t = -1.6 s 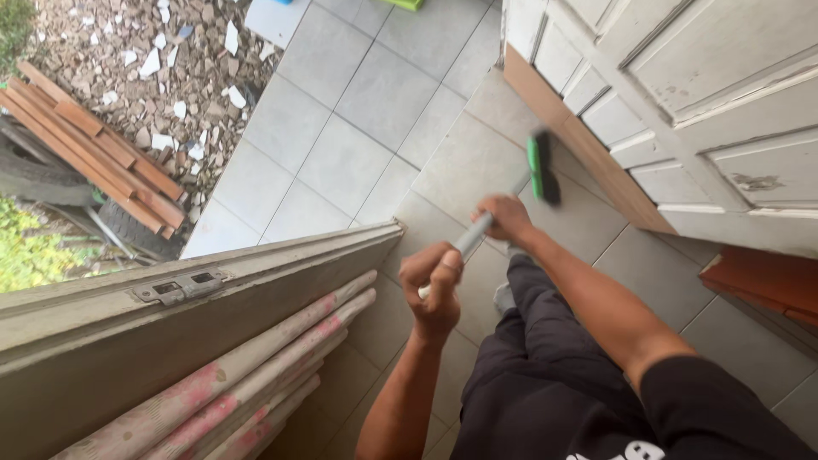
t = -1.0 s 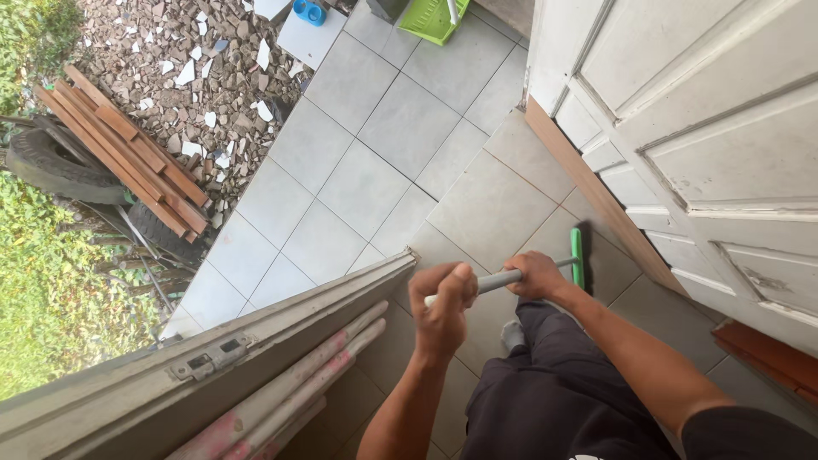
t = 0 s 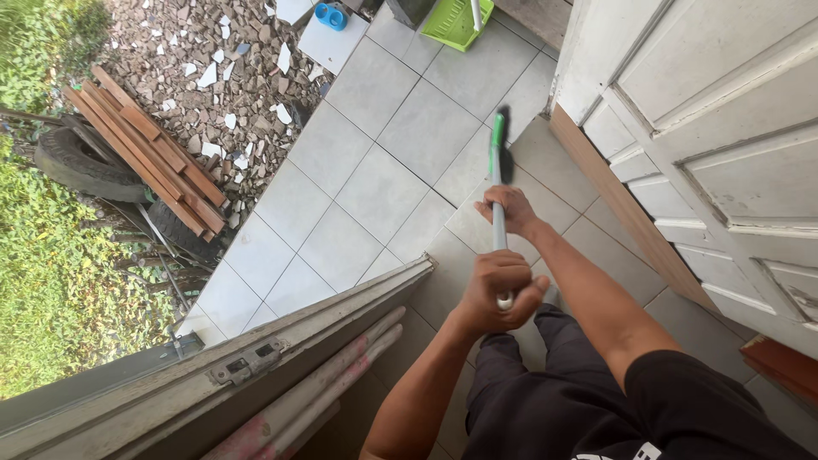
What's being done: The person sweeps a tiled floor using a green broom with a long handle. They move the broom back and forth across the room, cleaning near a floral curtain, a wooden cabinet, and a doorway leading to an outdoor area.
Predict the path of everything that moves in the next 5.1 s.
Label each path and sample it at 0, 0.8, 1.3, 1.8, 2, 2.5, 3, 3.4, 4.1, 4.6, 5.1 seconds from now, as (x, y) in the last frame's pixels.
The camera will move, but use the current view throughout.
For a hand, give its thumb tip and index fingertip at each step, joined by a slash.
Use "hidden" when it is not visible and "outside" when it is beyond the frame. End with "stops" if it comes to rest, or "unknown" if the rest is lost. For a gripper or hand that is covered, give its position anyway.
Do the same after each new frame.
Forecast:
green broom with long grey handle: (498, 215) (425, 234) (454, 336) (391, 313) (451, 363) (490, 308) outside outside outside outside outside
white panelled wooden door: (709, 153) (709, 153) (709, 153) (709, 153) (709, 153) (709, 153) (709, 153) outside outside (623, 253) outside
left hand: (538, 286)/(507, 302) (432, 327)/(405, 338) (405, 362)/(393, 366) (414, 450)/(381, 454) outside (563, 449)/(521, 451) outside outside (801, 322)/(806, 314) (652, 450)/(686, 439) outside
right hand: (477, 208)/(495, 212) (420, 222)/(436, 226) (453, 322)/(462, 328) (388, 289)/(404, 295) (447, 331)/(464, 340) (461, 277)/(471, 279) (665, 377)/(651, 357) outside/(791, 428) outside outside (778, 455)/(752, 455)

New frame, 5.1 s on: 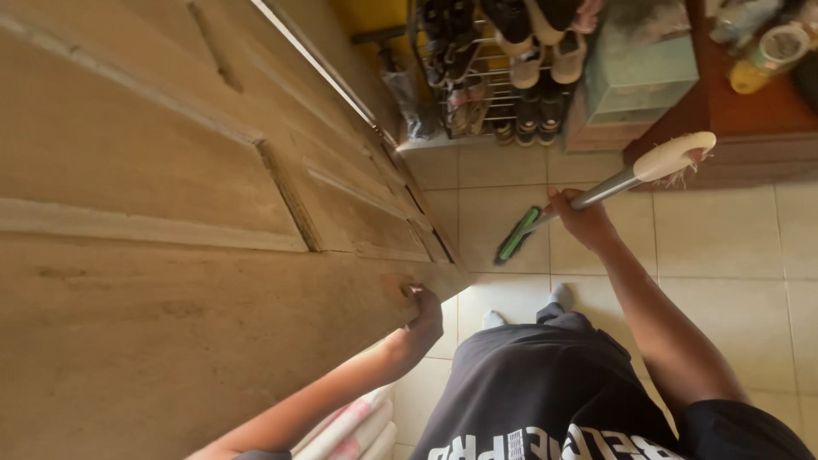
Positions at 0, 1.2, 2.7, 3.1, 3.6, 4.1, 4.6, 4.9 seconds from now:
green broom with long grey handle: (588, 199) (569, 198) (605, 189) (589, 215) (586, 169) (614, 173) (631, 238) (633, 182)
white panelled wooden door: (204, 217) (385, 177) stops
left hand: (421, 302)/(428, 275) (618, 202)/(613, 217) (699, 234)/(692, 248) (665, 263)/(667, 267) (654, 220)/(663, 233) (683, 245)/(681, 254) (716, 320)/(699, 332) (671, 251)/(674, 258)
right hand: (551, 193)/(548, 213) (535, 206)/(549, 206) (585, 201)/(592, 195) (571, 228)/(574, 220) (564, 184)/(574, 177) (596, 185)/(598, 181) (606, 245)/(617, 239) (605, 194)/(611, 191)

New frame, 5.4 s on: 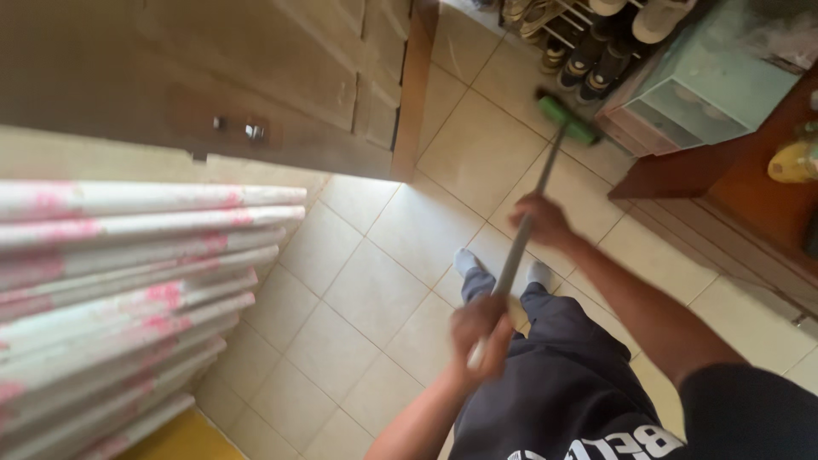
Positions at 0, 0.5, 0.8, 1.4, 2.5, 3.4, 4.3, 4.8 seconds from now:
green broom with long grey handle: (524, 233) (495, 298) (539, 287) (512, 289) (472, 208) (488, 109) (489, 180) (476, 213)
left hand: (504, 325)/(498, 338) (507, 419)/(488, 436) (552, 375)/(525, 397) (508, 381)/(482, 398) (474, 289)/(459, 309) (490, 110)/(492, 134) (531, 198)/(522, 221) (494, 261)/(495, 274)
right hand: (509, 228)/(516, 229) (481, 281)/(495, 282) (515, 264)/(533, 269) (497, 265)/(515, 268) (467, 210)/(478, 210) (477, 131)/(484, 128) (484, 201)/(491, 196) (473, 222)/(478, 219)

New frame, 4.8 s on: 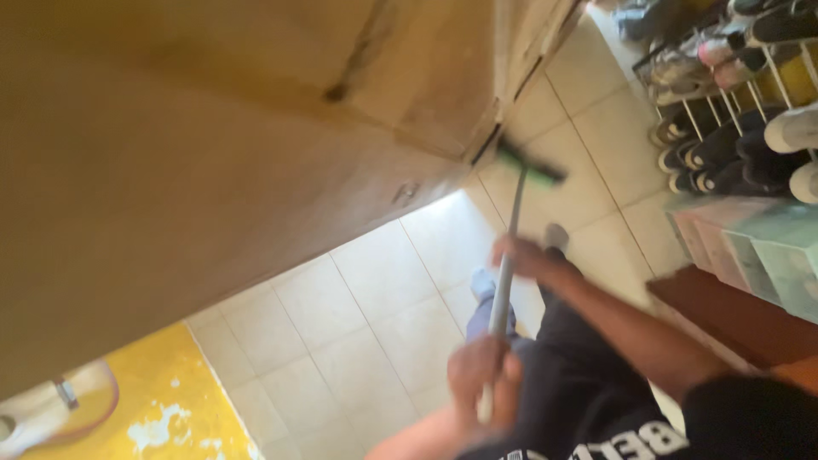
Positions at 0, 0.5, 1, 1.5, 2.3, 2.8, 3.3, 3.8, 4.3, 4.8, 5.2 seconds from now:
green broom with long grey handle: (506, 268) (483, 244) (465, 281) (437, 342) (500, 338) (456, 360) (416, 350) (389, 262) (366, 208) (334, 260) (383, 247)
left hand: (515, 348)/(510, 360) (445, 327)/(442, 334) (412, 387)/(408, 391) outside (456, 448)/(441, 458) outside outside (324, 342)/(313, 352) (269, 278)/(268, 280) (227, 322)/(213, 325) (306, 297)/(280, 302)
right hand: (493, 261)/(499, 260) (481, 236)/(487, 233) (469, 269)/(471, 267) (437, 320)/(449, 323) (494, 317)/(499, 316) (450, 323)/(465, 327) (417, 318)/(433, 325) (404, 250)/(411, 252) (391, 206)/(401, 210) (361, 258)/(373, 263) (400, 250)/(403, 252)

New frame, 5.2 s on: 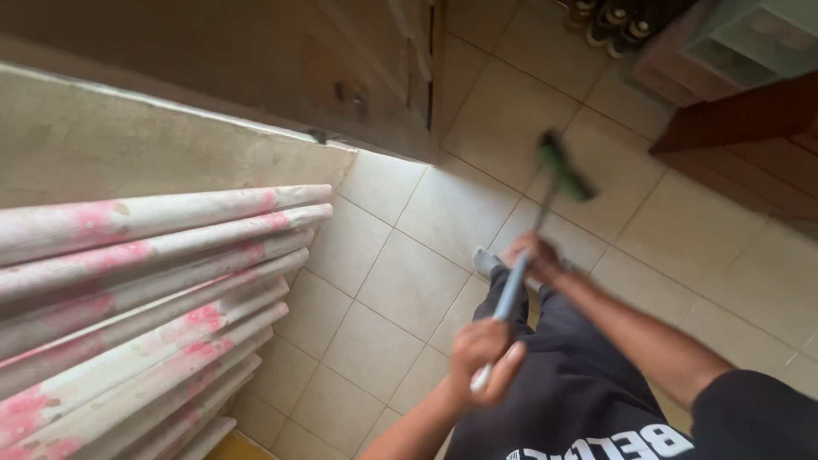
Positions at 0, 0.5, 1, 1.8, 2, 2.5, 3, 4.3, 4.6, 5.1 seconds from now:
green broom with long grey handle: (521, 266) (601, 278) (596, 331) (658, 364) (695, 367) (536, 301) (479, 297) (482, 259) (469, 278) (525, 221)
left hand: (523, 351)/(498, 370) (583, 359)/(553, 370) (650, 456)/outside outside outside/(676, 453) (581, 457)/outside (501, 405)/(464, 422) (496, 339)/(469, 361) (496, 362)/(456, 378) (556, 290)/(543, 313)
right hand: (514, 263)/(520, 263) (567, 270)/(577, 272) (556, 310)/(569, 314) (607, 340)/(618, 343) (637, 334)/(649, 342) (507, 281)/(517, 284) (464, 278)/(472, 281) (467, 251)/(482, 253) (455, 268)/(466, 269) (501, 222)/(515, 221)

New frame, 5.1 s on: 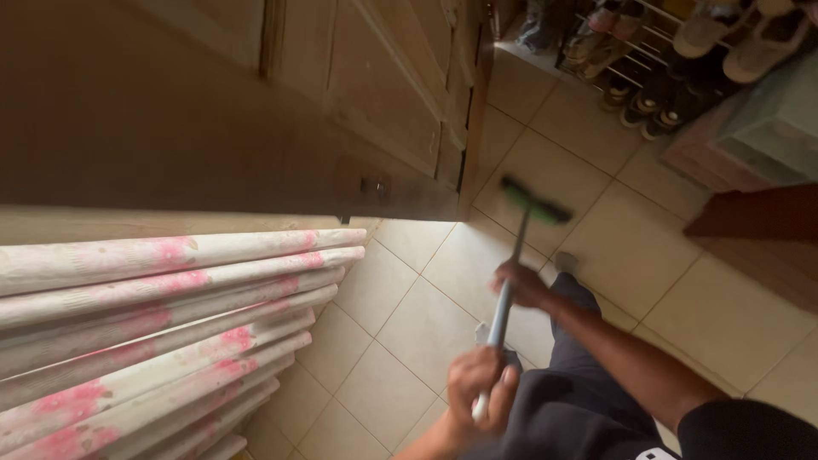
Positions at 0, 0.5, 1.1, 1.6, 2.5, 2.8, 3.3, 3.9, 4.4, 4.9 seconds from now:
green broom with long grey handle: (506, 294) (556, 191) (552, 177) (571, 269) (469, 314) (442, 345) (434, 354) (543, 421) (468, 420) (433, 381)
left hand: (513, 371)/(501, 391) (573, 254)/(570, 266) (582, 233)/(580, 241) (630, 316)/(616, 330) (464, 387)/(455, 411) outside (434, 458)/outside outside outside outside
right hand: (491, 288)/(505, 288) (536, 199)/(546, 198) (535, 185)/(541, 185) (555, 276)/(561, 272) (470, 316)/(481, 310) (448, 329)/(462, 332) (432, 331)/(447, 336) (532, 390)/(545, 399) (462, 382)/(478, 389) (437, 354)/(449, 361)

